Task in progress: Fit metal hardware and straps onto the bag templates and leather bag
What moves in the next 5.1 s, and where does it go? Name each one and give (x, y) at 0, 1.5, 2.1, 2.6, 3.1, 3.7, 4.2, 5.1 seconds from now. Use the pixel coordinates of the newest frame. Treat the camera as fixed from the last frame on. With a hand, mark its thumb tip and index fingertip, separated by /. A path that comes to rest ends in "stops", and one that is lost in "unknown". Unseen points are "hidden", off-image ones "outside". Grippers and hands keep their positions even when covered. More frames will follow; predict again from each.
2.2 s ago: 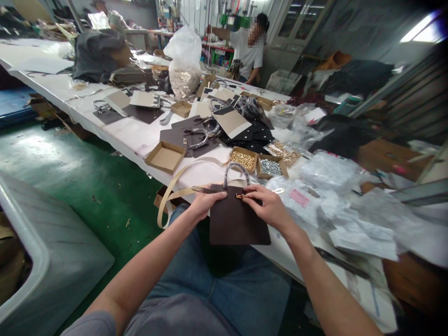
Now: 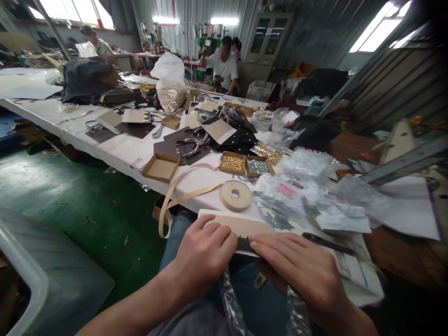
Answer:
brown leather bag panel with handle and beige backing: (238, 233) (241, 227) (238, 215) (250, 215) (256, 219) (282, 250) (250, 288) (244, 282)
small gold clasp: hidden hidden (233, 204) (242, 213) (254, 218) hidden hidden hidden
left hand: (231, 243)/(240, 242) (229, 222)/(235, 224) (234, 205)/(228, 208) (242, 218)/(241, 221) (253, 242)/(258, 233) (259, 244)/(257, 236) (221, 314)/(249, 253) (233, 272)/(241, 268)
right hand: (264, 258)/(246, 247) (251, 224)/(245, 224) (253, 217)/(241, 206) (247, 241)/(241, 215) (241, 254)/(251, 226) (286, 257)/(289, 246) (274, 277)/(279, 265) (256, 266)/(255, 250)

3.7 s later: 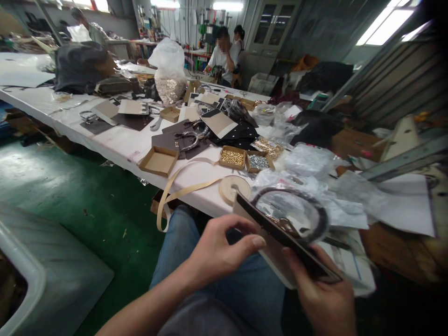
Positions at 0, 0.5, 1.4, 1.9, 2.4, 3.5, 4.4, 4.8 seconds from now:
brown leather bag panel with handle and beige backing: (281, 245) (248, 282) (242, 276) (241, 214) (239, 200) (227, 206) stops
left hand: (260, 239)/(256, 231) (219, 309)/(248, 248) (231, 266)/(239, 262) (236, 193)/(232, 191) (232, 181)/(223, 180) (221, 186)/(211, 184) stops
right hand: (285, 251)/(287, 241) (272, 271)/(277, 259) (254, 260)/(253, 244) (249, 194)/(253, 190) (243, 184)/(254, 177) (241, 179)/(246, 184) (237, 187)/(240, 175) (234, 187)/(242, 182)

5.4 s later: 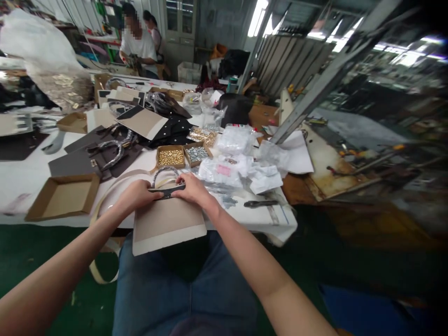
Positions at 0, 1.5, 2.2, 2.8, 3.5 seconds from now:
crumpled white packaging bag: (266, 177) (266, 177) (260, 189) (266, 184) (249, 168)
right hand: (173, 195)/(176, 184) (199, 164)/(197, 166) (266, 184)/(258, 185) (276, 175)/(285, 167) (252, 164)/(252, 156)

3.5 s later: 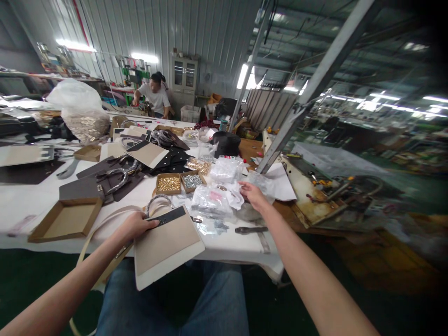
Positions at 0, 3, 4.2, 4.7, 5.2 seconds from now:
right hand: (238, 191)/(239, 184) (183, 208)/(179, 212) (156, 218)/(157, 220) stops

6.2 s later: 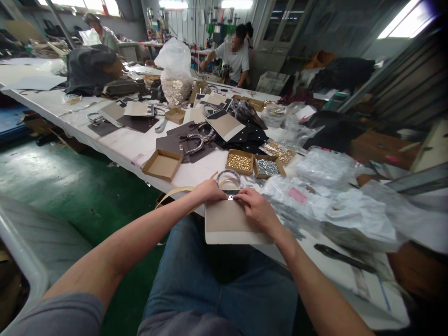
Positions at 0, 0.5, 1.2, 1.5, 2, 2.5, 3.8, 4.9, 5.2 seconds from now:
black pliers: (344, 259) (344, 259) (344, 259) (341, 257) (337, 215) (255, 192) (249, 187) (247, 187) (257, 192)
right hand: (243, 200)/(233, 199) (243, 201)/(232, 200) (257, 203)/(249, 195) (323, 253)/(325, 243) (314, 214)/(321, 204) (239, 168)/(241, 185) (225, 170)/(231, 184) (228, 165)/(233, 179) (241, 169)/(246, 188)

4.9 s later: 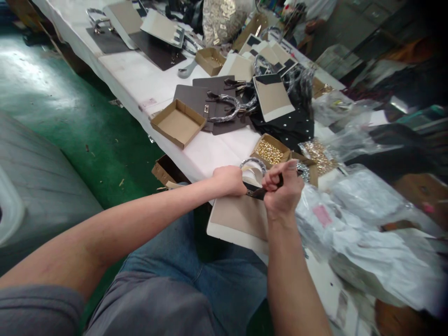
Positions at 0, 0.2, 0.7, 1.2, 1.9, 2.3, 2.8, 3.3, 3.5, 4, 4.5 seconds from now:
black pliers: (270, 185) (278, 195) (268, 180) (268, 181) (269, 182) (280, 191) (277, 196) (266, 187) (265, 187) (264, 189) (268, 189)
right hand: (291, 158)/(280, 178) (308, 172)/(292, 197) (280, 144)/(280, 163) unknown

